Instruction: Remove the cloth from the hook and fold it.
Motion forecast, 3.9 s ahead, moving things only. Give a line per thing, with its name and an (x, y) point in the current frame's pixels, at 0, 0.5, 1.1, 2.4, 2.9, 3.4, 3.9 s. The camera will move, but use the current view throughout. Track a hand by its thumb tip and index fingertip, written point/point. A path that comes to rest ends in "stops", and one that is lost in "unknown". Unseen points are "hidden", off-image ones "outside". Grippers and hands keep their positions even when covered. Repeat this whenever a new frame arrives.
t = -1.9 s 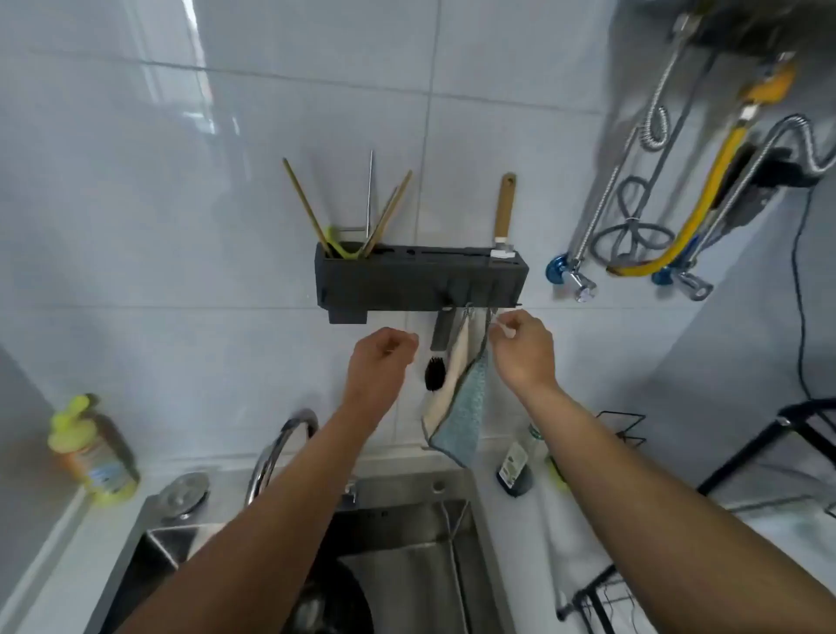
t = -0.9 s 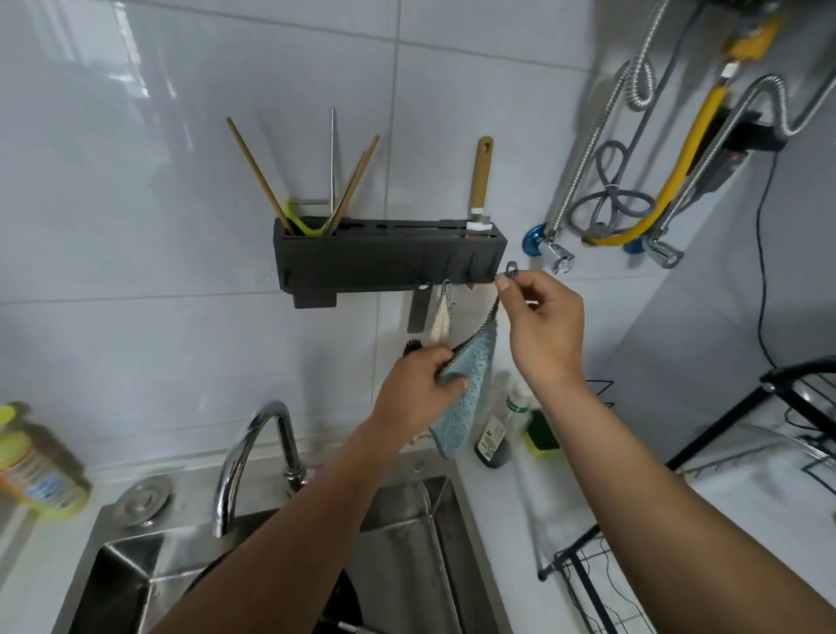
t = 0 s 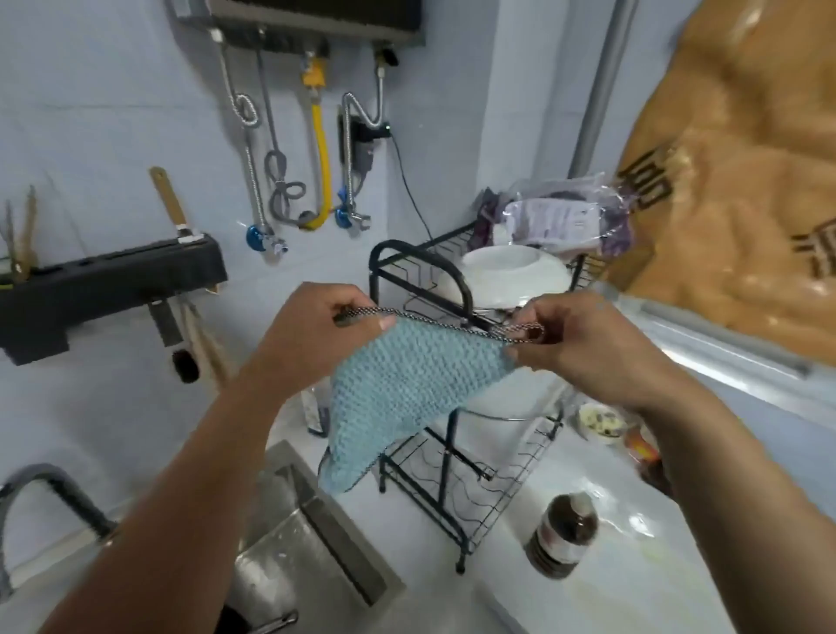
blue-green cleaning cloth: (398, 382) outside outside outside outside outside outside
left hand: (393, 316)/(380, 328) outside outside outside outside outside outside
right hand: (495, 357)/(511, 349) outside outside outside outside outside outside

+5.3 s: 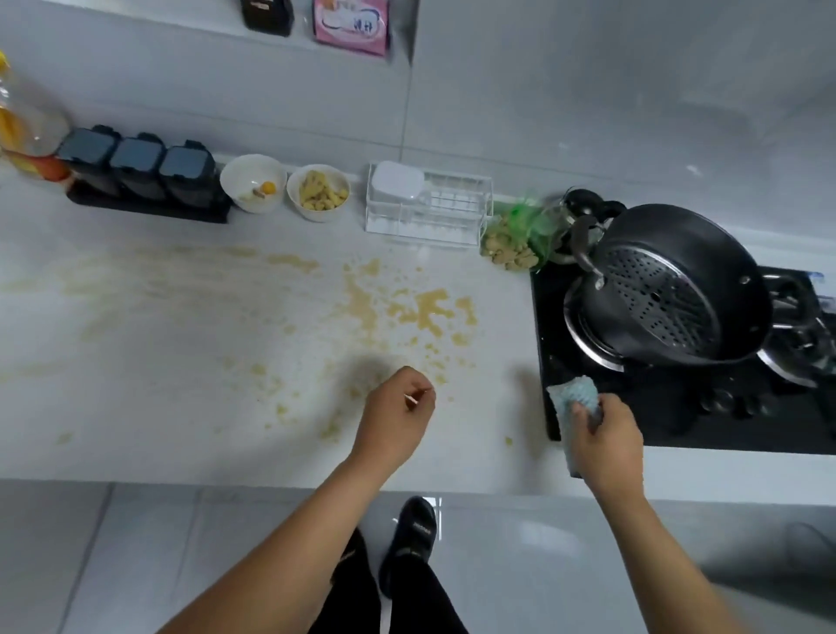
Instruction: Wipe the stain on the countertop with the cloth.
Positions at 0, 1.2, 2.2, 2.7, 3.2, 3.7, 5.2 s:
blue-green cleaning cloth: (575, 408) (503, 395) (464, 291) (461, 298) (466, 301) (467, 319) (435, 413)
left hand: (428, 397)/(431, 398) (410, 468)/(414, 503) (371, 490)/(401, 496) (365, 485)/(378, 480) (363, 487)/(371, 483) stops
right hand: (579, 407)/(584, 416) (514, 414)/(511, 393) (477, 301)/(468, 287) (474, 308)/(463, 293) (480, 315)/(470, 299) (483, 332)/(471, 314) (454, 416)/(437, 402)

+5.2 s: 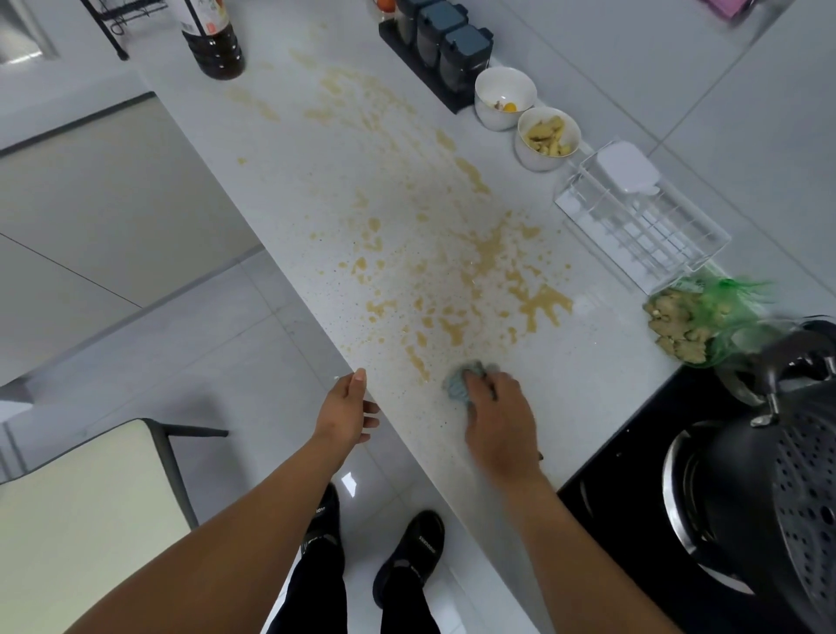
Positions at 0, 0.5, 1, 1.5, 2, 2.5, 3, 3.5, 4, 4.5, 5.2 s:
blue-green cleaning cloth: (464, 380) (432, 380) (425, 365) (401, 363) (565, 350) (582, 286) (576, 298) (568, 309) (542, 322) (512, 336) (483, 342)
left hand: (359, 370)/(364, 375) (359, 368)/(360, 375) (310, 344)/(325, 358) (310, 326)/(318, 344) (313, 298)/(323, 325) (311, 301)/(330, 337) (313, 302)/(335, 334) (311, 302)/(330, 336) stops
right hand: (477, 401)/(474, 374) (438, 395)/(435, 373) (428, 394)/(433, 367) (406, 395)/(411, 362) (571, 369)/(578, 354) (588, 305)/(596, 287) (585, 316)/(589, 297) (577, 329)/(582, 309) (553, 344)/(556, 322) (524, 359)/(522, 336) (490, 368)/(491, 344)

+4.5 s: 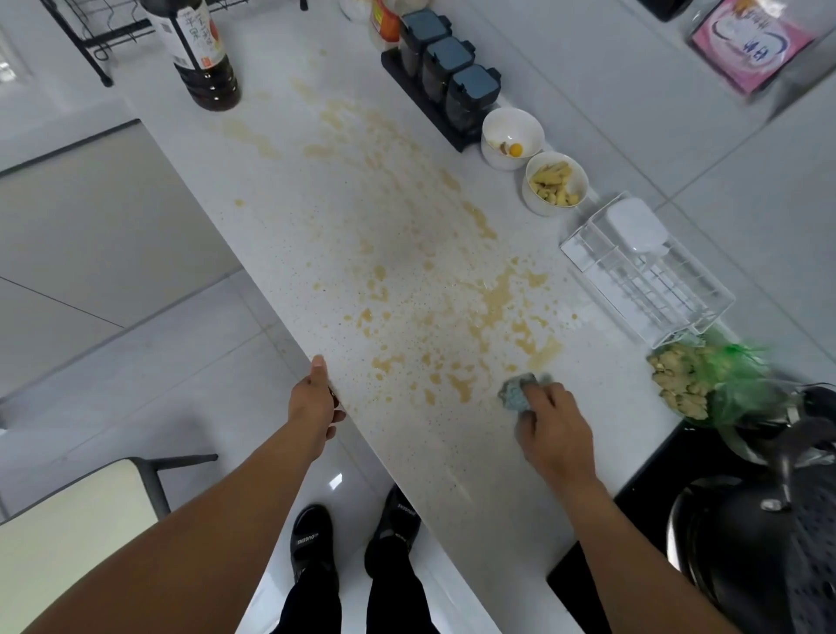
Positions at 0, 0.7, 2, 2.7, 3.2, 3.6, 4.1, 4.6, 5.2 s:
blue-green cleaning cloth: (519, 391) (491, 399) (347, 403) (607, 361) (573, 318) (574, 330) (542, 346) (528, 362) (490, 386)
left hand: (315, 357)/(335, 389) (316, 356)/(332, 390) (320, 355)/(330, 394) (296, 318)/(296, 348) (299, 320)/(313, 361) stops
right hand: (531, 415)/(529, 391) (498, 426)/(499, 401) (367, 432)/(357, 405) (610, 386)/(620, 370) (580, 334)/(584, 313) (576, 350)/(580, 326) (560, 370)/(558, 346) (538, 378)/(541, 361) (503, 411)/(504, 384)

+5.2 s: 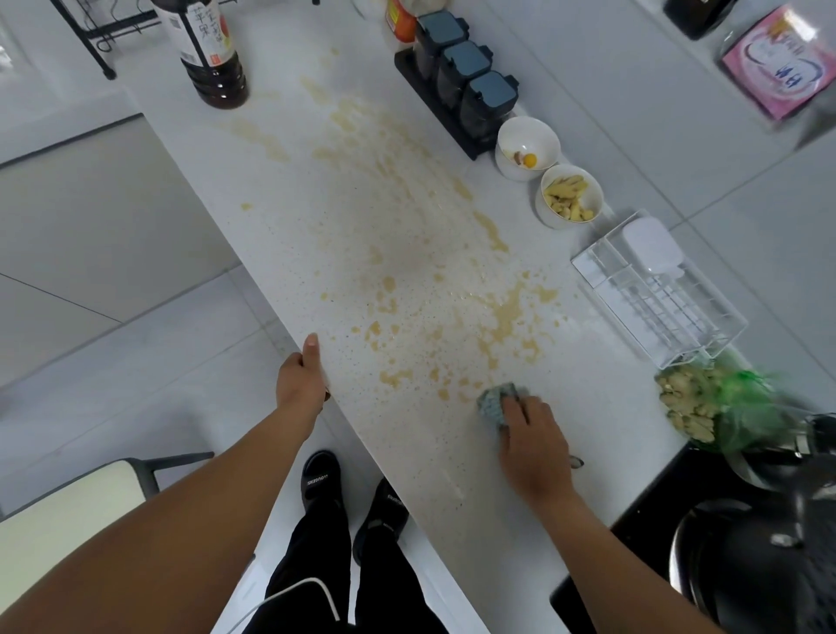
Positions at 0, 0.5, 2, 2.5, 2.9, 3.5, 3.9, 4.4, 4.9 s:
blue-green cleaning cloth: (498, 403) (459, 424) (585, 315) (580, 300) (556, 329) (544, 343) (537, 348) (464, 390) (465, 391)
left hand: (310, 333)/(318, 371) (311, 334)/(321, 370) (312, 334)/(319, 372) (313, 335)/(311, 364) (280, 299)/(276, 310) (284, 299)/(280, 314) stops
right hand: (510, 428)/(512, 400) (472, 442)/(472, 420) (584, 338)/(598, 322) (586, 320)/(591, 309) (569, 344)/(570, 324) (549, 366)/(560, 339) (540, 374)/(551, 347) (482, 410)/(479, 381) (476, 409)/(474, 390)

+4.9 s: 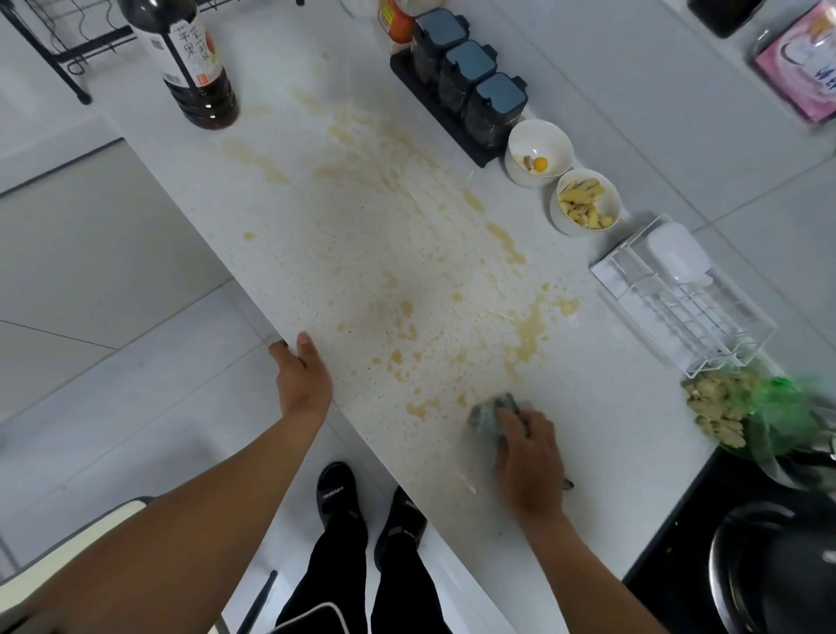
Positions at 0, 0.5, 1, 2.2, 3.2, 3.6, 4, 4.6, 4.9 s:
blue-green cleaning cloth: (494, 416) (440, 427) (578, 340) (555, 318) (526, 346) (522, 353) (524, 376) (438, 410) (392, 430)
left hand: (301, 335)/(294, 348) (300, 334)/(295, 346) (270, 320)/(275, 338) (268, 322)/(281, 340) (271, 321)/(284, 336) (273, 322)/(287, 338) (284, 317)/(295, 338) (290, 317)/(297, 345) (290, 314)/(283, 345)
right hand: (506, 434)/(502, 413) (454, 453)/(447, 431) (596, 354)/(595, 336) (566, 336)/(566, 315) (539, 366)/(537, 346) (531, 372)/(531, 351) (524, 401)/(533, 381) (447, 440)/(446, 410) (408, 453)/(403, 429)

